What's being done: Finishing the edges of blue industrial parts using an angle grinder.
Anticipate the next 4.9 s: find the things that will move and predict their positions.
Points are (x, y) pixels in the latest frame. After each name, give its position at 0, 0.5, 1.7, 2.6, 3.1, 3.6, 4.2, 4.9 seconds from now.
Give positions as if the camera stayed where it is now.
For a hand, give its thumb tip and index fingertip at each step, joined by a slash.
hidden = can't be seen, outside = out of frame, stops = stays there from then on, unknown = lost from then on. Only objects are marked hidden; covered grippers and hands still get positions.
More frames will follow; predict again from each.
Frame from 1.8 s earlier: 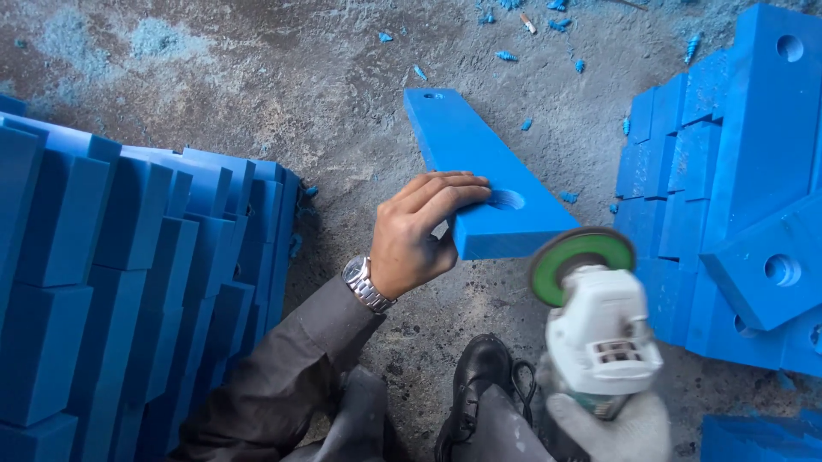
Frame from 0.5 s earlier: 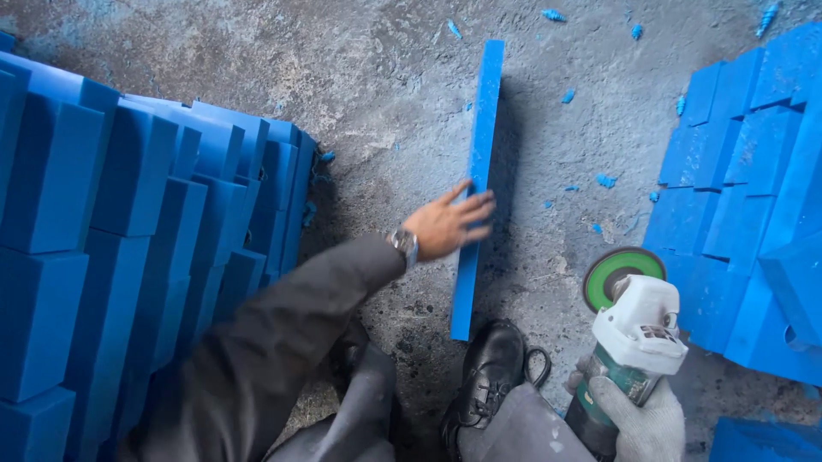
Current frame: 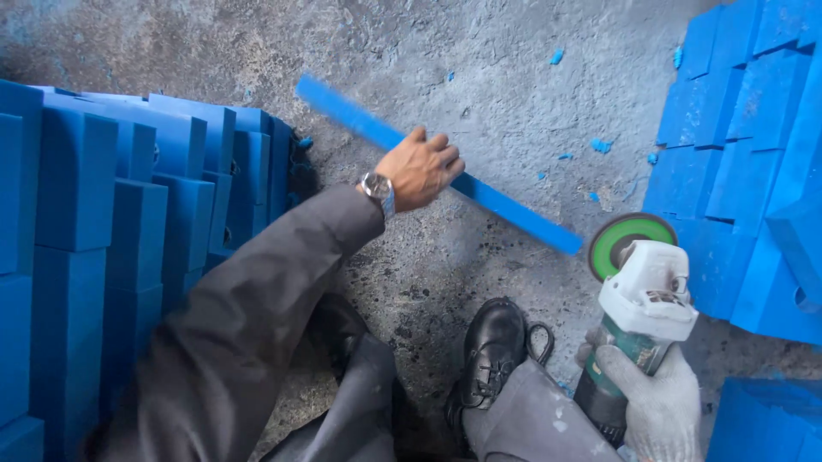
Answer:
angle grinder with green disc: (642, 308) (622, 299) (526, 289) (603, 302) (608, 302) (631, 308) (622, 282) (608, 288)
long blue plate with two holes: (439, 164) (424, 245) (417, 247) (416, 158) (431, 149) (434, 236) (429, 248) (432, 249)
left hand: (445, 174)/(450, 165) (412, 249)/(424, 233) (398, 256)/(408, 241) (439, 169)/(401, 175) (417, 182)/(443, 151) (435, 236)/(439, 228) (403, 251)/(409, 238) (399, 258)/(409, 242)
right hand: (608, 357)/(626, 324) (592, 337)/(612, 326) (505, 328)/(539, 307) (574, 348)/(588, 337) (580, 346)/(591, 327) (596, 347)/(616, 331) (592, 316)/(610, 303) (565, 318)/(587, 314)

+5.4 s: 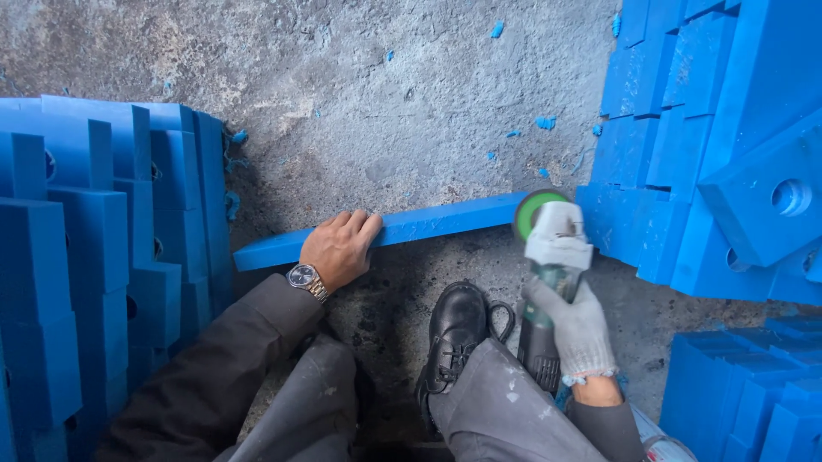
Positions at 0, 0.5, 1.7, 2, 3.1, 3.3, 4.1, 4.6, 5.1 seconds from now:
angle grinder with green disc: (556, 254) (560, 256) (521, 265) (563, 252) (488, 262) (449, 273) (511, 263) (537, 256) (473, 258)
long blue plate with two holes: (393, 228) (393, 228) (408, 229) (410, 225) (396, 228) (398, 229) (395, 230) (409, 223) (464, 213)
left hand: (363, 242)/(371, 225) (367, 235)/(373, 219) (308, 243)/(307, 238) (311, 242)/(307, 237) (307, 243)/(304, 236) (307, 243)/(304, 236) (302, 245)/(300, 239) (283, 264)/(270, 244) (329, 274)/(326, 242)
right hand: (516, 286)/(530, 285) (537, 294)/(541, 280) (504, 309)/(517, 292) (535, 290)/(547, 277) (468, 308)/(489, 288) (437, 323)/(460, 296) (489, 311)/(515, 294) (540, 328)/(527, 296) (470, 325)/(472, 291)

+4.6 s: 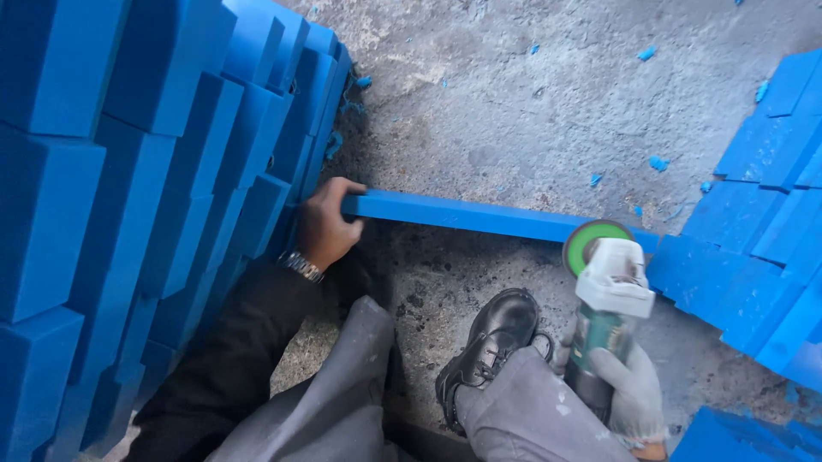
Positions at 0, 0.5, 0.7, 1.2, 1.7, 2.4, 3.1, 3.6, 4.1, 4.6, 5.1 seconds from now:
angle grinder with green disc: (611, 293) (555, 273) (504, 267) (512, 279) (469, 275) (468, 268) (430, 269) (639, 327) (625, 339) (612, 337) (611, 333)
long blue plate with two holes: (498, 221) (553, 230) (553, 228) (553, 230) (549, 232) (553, 233) (558, 231) (567, 227) (545, 190) (547, 180) (550, 192)
left hand: (361, 217)/(361, 193) (395, 242)/(409, 210) (393, 242)/(408, 209) (393, 239)/(407, 210) (390, 242)/(406, 211) (394, 242)/(408, 214) (395, 241)/(404, 212) (442, 234)/(439, 204) (475, 231)/(498, 164) (485, 204)/(490, 177) (511, 226)/(497, 192)
right hand: (596, 360)/(585, 327) (534, 335)/(539, 304) (505, 332)/(506, 302) (511, 343)/(512, 314) (470, 340)/(483, 298) (469, 334)/(480, 297) (442, 335)/(444, 292) (605, 378)/(607, 354) (594, 384)/(589, 363) (587, 383)/(582, 364) (585, 378)/(577, 361)

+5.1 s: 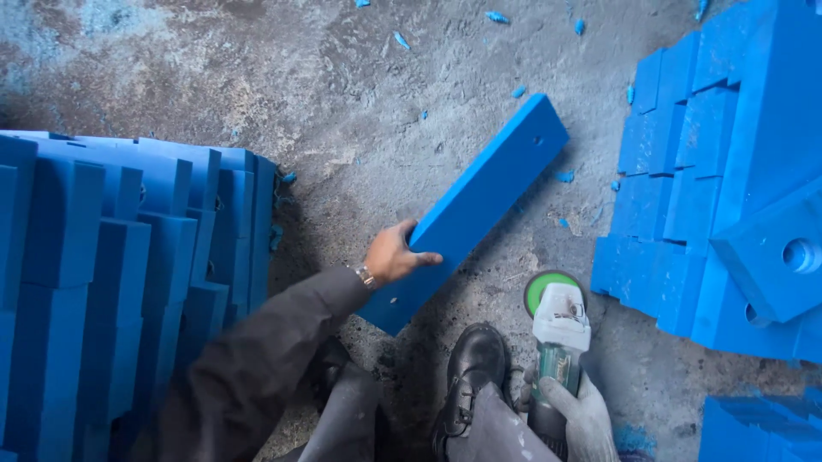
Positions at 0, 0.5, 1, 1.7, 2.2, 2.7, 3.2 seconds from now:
angle grinder with green disc: (560, 331) (558, 316) (580, 313) (557, 324) (547, 310) (591, 317) (630, 325)
long blue plate with two holes: (465, 214) outside (442, 114) (441, 127) (447, 129) stops
left hand: (436, 257)/(421, 227) (457, 69)/outside (424, 133)/(417, 94) (468, 194)/(457, 148) (471, 196)/(473, 155) (473, 203)/(473, 161) (448, 194)/(451, 153)
right hand: (546, 383)/(539, 367) (546, 377)/(542, 354) (562, 385)/(552, 344) (530, 431)/(582, 271) (529, 423)/(533, 333) (559, 432)/(548, 325) (596, 438)/(577, 318)

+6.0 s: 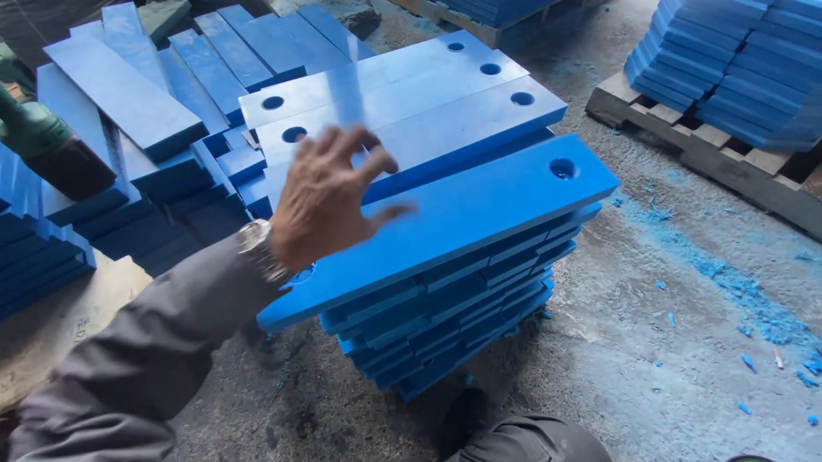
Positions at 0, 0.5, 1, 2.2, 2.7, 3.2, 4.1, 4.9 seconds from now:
long blue plate with two holes: (443, 228) (449, 196) (461, 209) hidden hidden hidden hidden hidden
long blue plate with two holes: hidden hidden hidden outside outside outside outside (589, 461)
left hand: (407, 222)/(393, 185) (406, 269)/(435, 211) (529, 384)/(554, 340) outside outside outside (546, 448)/(563, 445) (545, 445)/(562, 443)

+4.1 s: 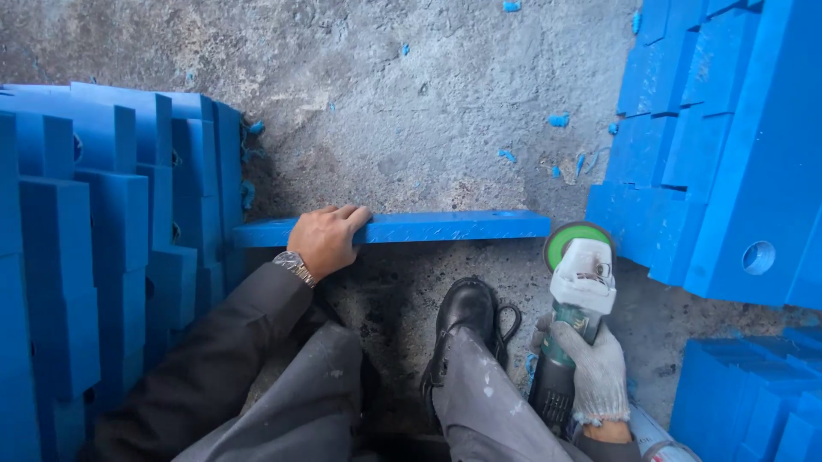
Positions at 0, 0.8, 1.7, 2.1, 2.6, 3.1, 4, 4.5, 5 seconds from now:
angle grinder with green disc: (581, 293) (516, 272) (497, 260) (532, 258) (507, 267) (409, 257) (425, 251) (544, 259) (505, 260)
long blue plate with two holes: (392, 228) (385, 227) (382, 227) (401, 228) (401, 230) (398, 228) (389, 224) (404, 229) (460, 225)
left hand: (353, 236)/(362, 216) (351, 233)/(361, 213) (346, 235)/(353, 214) (293, 233)/(296, 215) (292, 230)/(292, 223) (284, 227)/(284, 218) (272, 233)/(273, 222) (275, 228)/(281, 222) (324, 241)/(326, 215)
right hand: (557, 329)/(562, 310) (501, 316)/(513, 300) (475, 307)/(485, 290) (513, 300)/(514, 293) (493, 312)/(497, 295) (415, 306)/(423, 283) (422, 306)/(431, 284) (536, 308)/(532, 283) (507, 297)/(505, 285)

